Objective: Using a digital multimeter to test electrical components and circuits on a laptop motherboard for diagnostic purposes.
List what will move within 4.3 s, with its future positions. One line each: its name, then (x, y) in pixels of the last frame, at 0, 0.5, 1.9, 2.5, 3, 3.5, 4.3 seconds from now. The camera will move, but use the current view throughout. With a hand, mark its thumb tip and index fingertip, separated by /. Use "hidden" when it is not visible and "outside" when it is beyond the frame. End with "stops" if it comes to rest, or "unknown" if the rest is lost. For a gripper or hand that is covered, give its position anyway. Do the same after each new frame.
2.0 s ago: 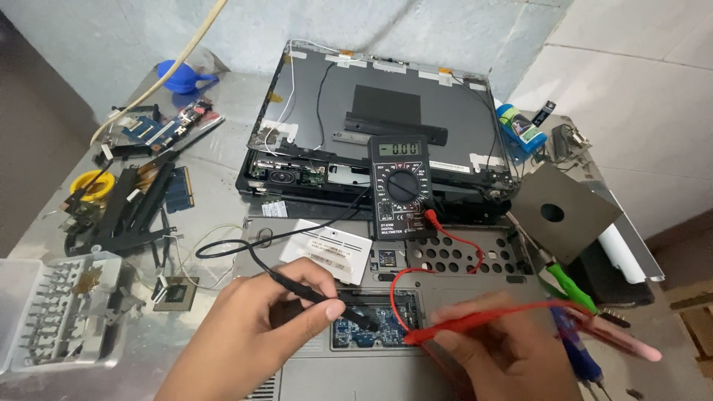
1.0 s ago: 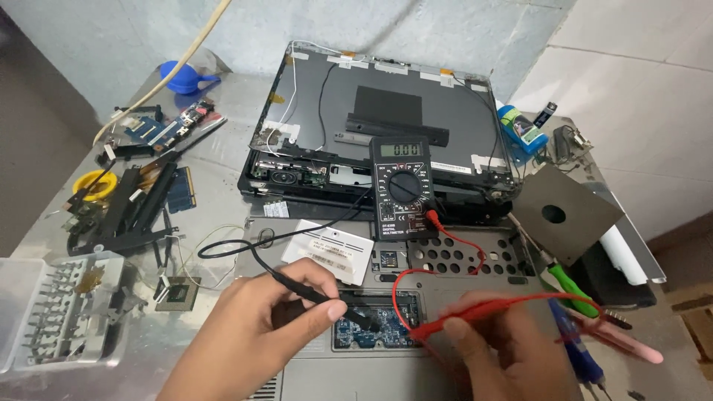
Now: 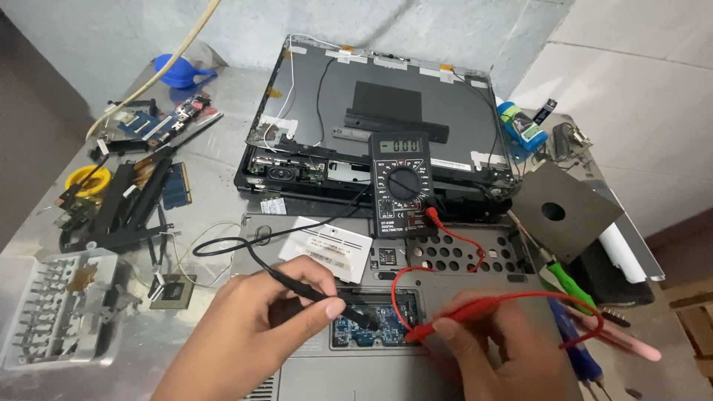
red multimeter probe: (455, 317) (454, 319) (455, 319) (453, 325) (445, 334) (441, 341) (443, 332)
right hand: (439, 313)/(442, 303) (436, 316)/(439, 308) (441, 318)/(443, 316) (436, 324)/(436, 322) (425, 327)/(421, 327) (419, 336)/(411, 338) (422, 333)/(419, 332)

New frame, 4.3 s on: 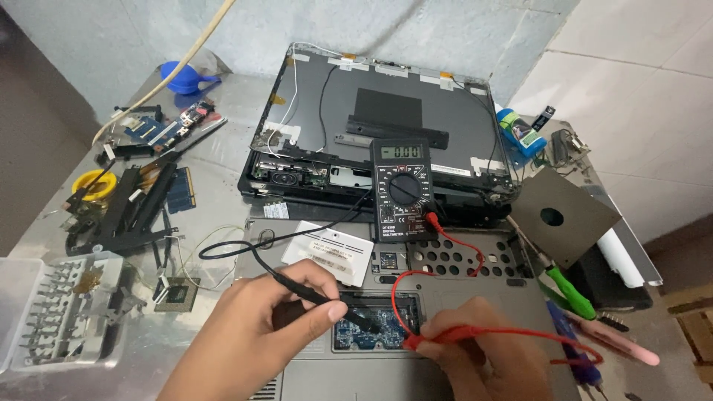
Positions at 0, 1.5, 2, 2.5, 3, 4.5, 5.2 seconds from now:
red multimeter probe: (446, 336) (452, 318) stops
right hand: (425, 336)/(422, 336) (437, 320)/(445, 303) (434, 322)/(442, 309) (434, 325)/(447, 308) (431, 319)/(445, 306) (438, 315)/(450, 306) (437, 320)/(443, 311)

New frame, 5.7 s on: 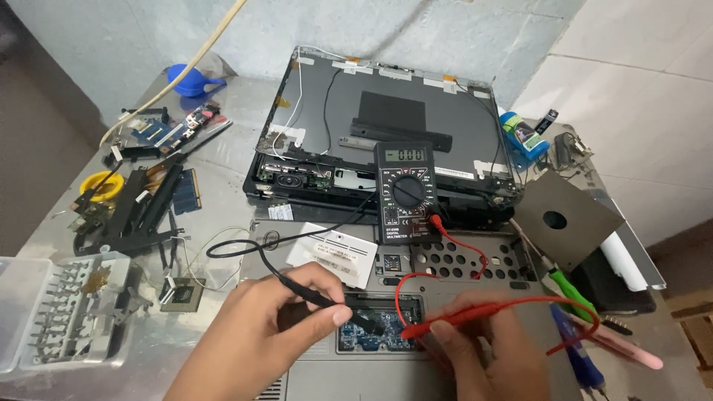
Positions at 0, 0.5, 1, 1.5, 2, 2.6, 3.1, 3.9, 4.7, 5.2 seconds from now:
right hand: (438, 316)/(446, 314) (436, 317)/(447, 312) (437, 321)/(448, 312) (436, 321)/(447, 315) (434, 328)/(442, 315) (430, 326)/(440, 320) (433, 319)/(446, 313) (433, 320)/(443, 315) (435, 320)/(445, 314) (431, 317)/(434, 322)

